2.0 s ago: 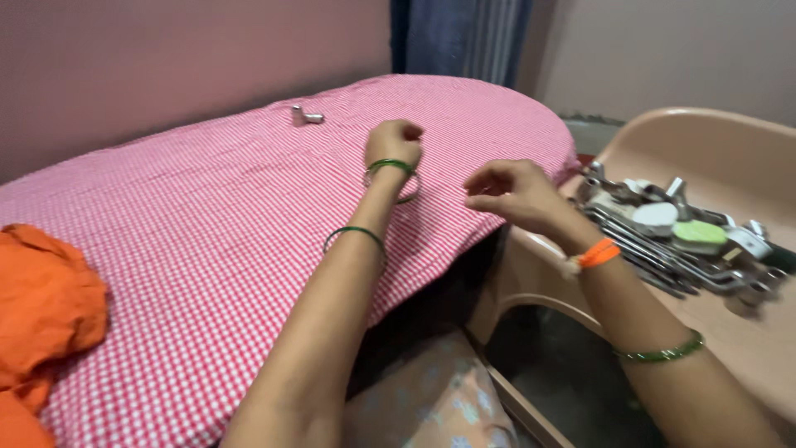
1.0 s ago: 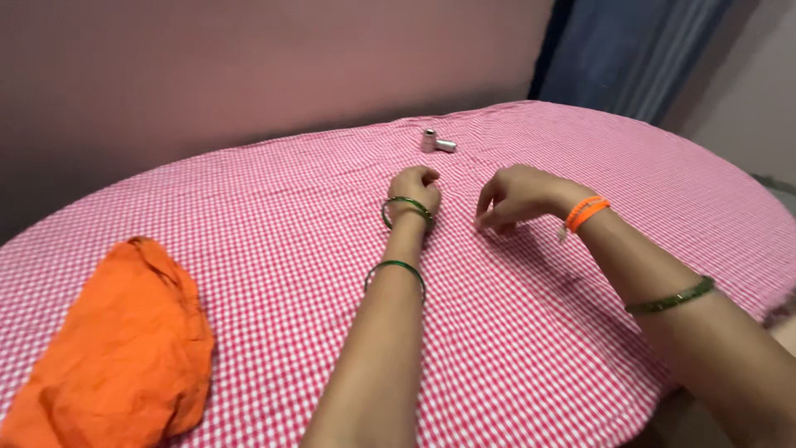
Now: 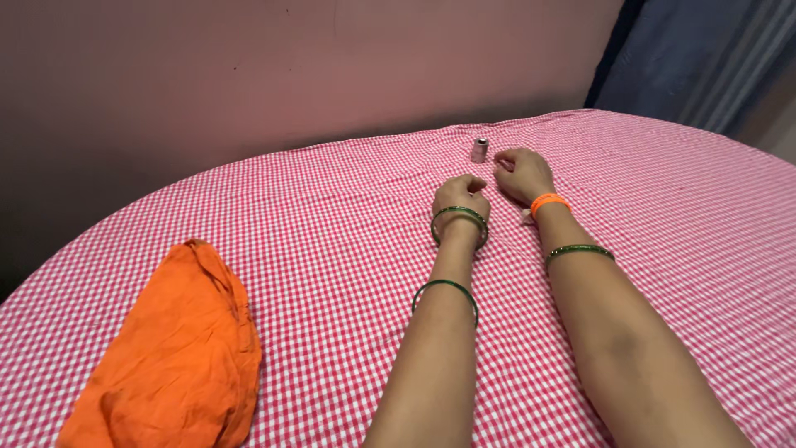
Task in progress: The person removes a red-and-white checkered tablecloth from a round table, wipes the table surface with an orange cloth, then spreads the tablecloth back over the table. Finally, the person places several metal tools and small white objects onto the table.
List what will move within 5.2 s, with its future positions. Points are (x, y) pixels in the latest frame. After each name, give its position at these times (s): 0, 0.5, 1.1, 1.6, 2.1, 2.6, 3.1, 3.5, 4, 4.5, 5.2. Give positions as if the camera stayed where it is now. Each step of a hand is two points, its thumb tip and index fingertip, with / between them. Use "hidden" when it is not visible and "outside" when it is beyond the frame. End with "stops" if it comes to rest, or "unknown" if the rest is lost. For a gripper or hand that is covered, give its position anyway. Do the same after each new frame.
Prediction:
small metal socket: (506, 163) (543, 211) outside outside hidden hidden hidden hidden hidden hidden hidden
small metal socket: (479, 149) (479, 149) (479, 149) (479, 149) (479, 149) (479, 149) (479, 149) (505, 156) (548, 167) outside outside
left hand: (477, 195)/(483, 185) (489, 202)/(496, 191) outside outside outside (542, 196)/(548, 184) (450, 181)/(446, 162) (456, 179)/(452, 163) (534, 173)/(544, 153) outside outside
right hand: (498, 171)/(500, 157) (541, 213)/(541, 201) outside outside outside outside (497, 180)/(491, 158) (479, 152)/(473, 141) (550, 186)/(561, 151) outside outside

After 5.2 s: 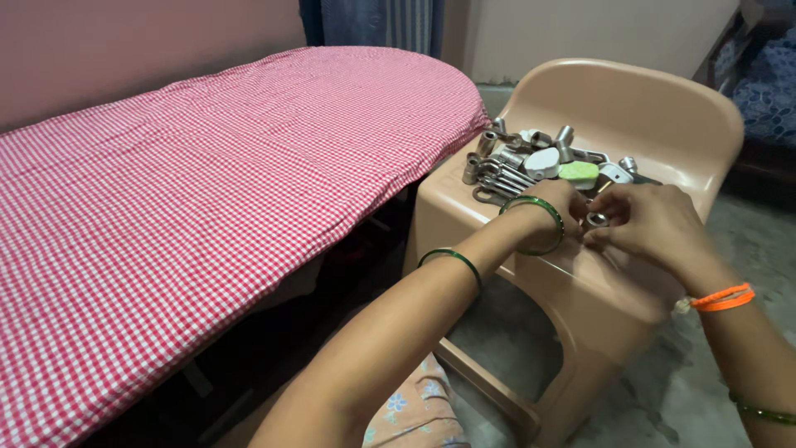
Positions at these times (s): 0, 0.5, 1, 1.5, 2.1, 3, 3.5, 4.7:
orange cloth: outside outside outside outside (156, 114) (475, 121) (477, 120) outside
red-and-white checkered tablecloth: (205, 199) (205, 199) (205, 199) (205, 199) (205, 199) (205, 199) (205, 199) (172, 230)
left hand: (579, 236)/(581, 218) (446, 164)/(454, 150) outside outside (125, 137)/(106, 133) (197, 160)/(183, 145) (199, 161)/(184, 147) (152, 156)/(135, 141)
right hand: (591, 241)/(596, 212) (529, 237)/(542, 208) (107, 248)/(121, 229) outside (170, 95)/(154, 53) (473, 131)/(475, 117) (473, 114)/(483, 110) outside

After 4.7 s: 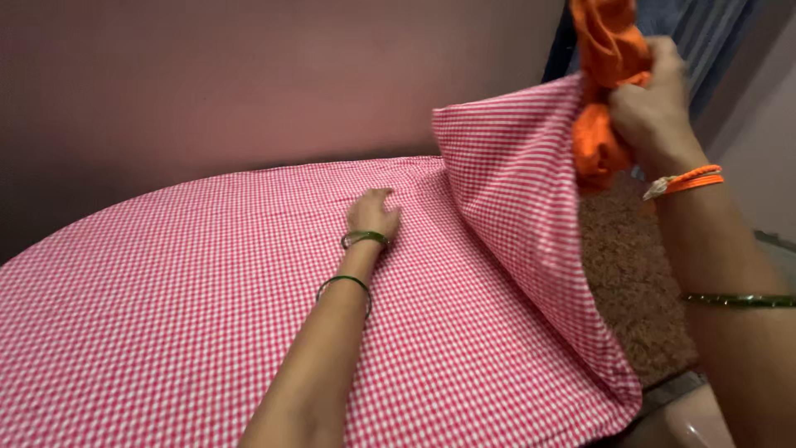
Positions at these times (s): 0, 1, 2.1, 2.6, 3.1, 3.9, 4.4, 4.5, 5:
orange cloth: (606, 90) (489, 198) (578, 230) (477, 217) (516, 166) (657, 183) (745, 235) (713, 232) (390, 169)
red-and-white checkered tablecloth: (410, 292) (363, 317) (320, 212) (208, 292) (210, 273) stops
left hand: (400, 208)/(390, 190) (391, 146)/(400, 150) (278, 15)/(252, 6) (340, 200)/(306, 164) (335, 200)/(305, 188) (342, 202)/(315, 189) (333, 205)/(309, 192) stops
right hand: (618, 84)/(629, 48) (458, 184)/(464, 160) (544, 182)/(586, 147) (482, 225)/(470, 209) (478, 182)/(509, 166) (629, 190)/(638, 187) (778, 234)/(780, 231) (737, 224)/(730, 222) (368, 189)/(380, 170)

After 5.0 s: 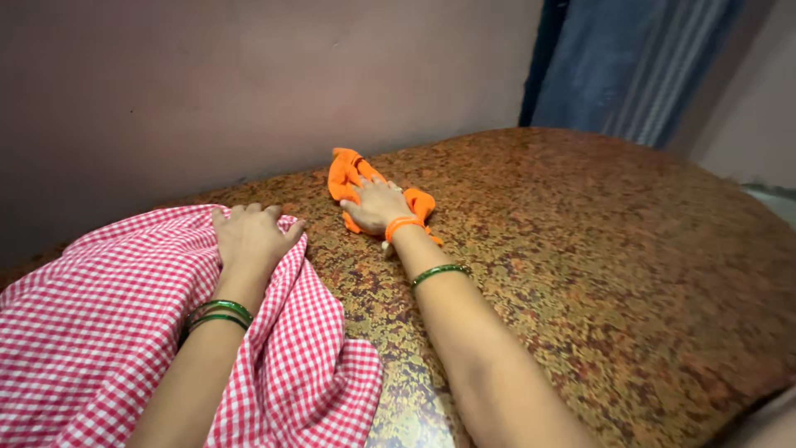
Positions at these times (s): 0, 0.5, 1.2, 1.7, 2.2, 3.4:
orange cloth: (361, 184) (554, 143) (757, 215) (648, 215) (285, 204) (158, 284)
red-and-white checkered tablecloth: (174, 330) (174, 330) (174, 330) (177, 385) outside outside
left hand: (302, 226)/(275, 215) (306, 223)/(282, 209) (296, 222)/(254, 190) (260, 279)/(234, 210) outside outside
right hand: (347, 201)/(360, 179) (540, 164)/(548, 151) (700, 227)/(713, 211) (613, 235)/(621, 216) (266, 230)/(285, 221) (54, 328)/(56, 310)

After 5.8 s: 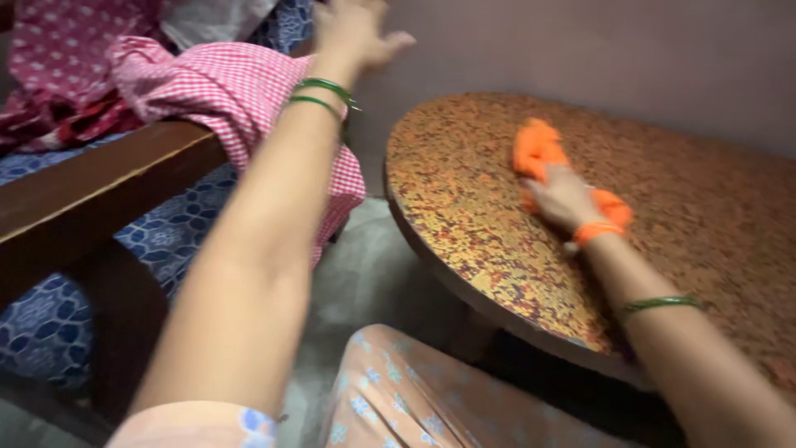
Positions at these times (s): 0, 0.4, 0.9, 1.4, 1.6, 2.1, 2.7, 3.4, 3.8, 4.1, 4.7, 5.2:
orange cloth: (547, 164) (417, 198) outside (543, 227) (508, 189) (588, 172) (756, 206) outside outside outside outside (611, 292)
left hand: (408, 42)/(381, 4) (543, 194)/(516, 175) (543, 219)/(509, 194) (543, 145)/(519, 145) (511, 115)/(493, 121) (596, 135)/(578, 129) (722, 220)/(704, 199) (710, 222)/(694, 201) (714, 224)/(692, 208) (709, 231)/(678, 208) (688, 265)/(658, 225) (575, 207)/(571, 174)
right hand: (526, 181)/(542, 175) (431, 264)/(428, 235) outside (481, 230)/(497, 201) (454, 203)/(455, 180) (550, 160)/(553, 154) (730, 213)/(745, 207) outside outside outside outside (581, 323)/(598, 290)

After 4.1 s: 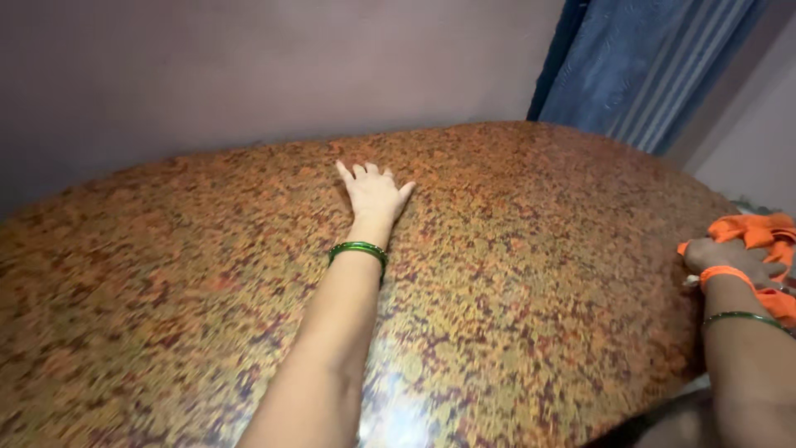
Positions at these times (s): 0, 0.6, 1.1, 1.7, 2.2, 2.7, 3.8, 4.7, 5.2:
orange cloth: (756, 239) (627, 243) (305, 373) (591, 220) (565, 160) (357, 136) (97, 222) (102, 396) (210, 172)
left hand: (412, 184)/(382, 172) (400, 242)/(362, 211) (272, 238)/(248, 201) (274, 223)/(240, 196) (277, 218)/(264, 187) (270, 216)/(253, 166) (36, 154)/outside (105, 207)/(65, 211) (219, 193)/(191, 181)
right hand: (686, 238)/(726, 243) (595, 259)/(596, 250) (287, 446)/(299, 370) (570, 242)/(584, 222) (540, 178)/(551, 172) (335, 152)/(355, 139) (3, 283)/outside (125, 444)/(95, 395) (208, 203)/(209, 186)

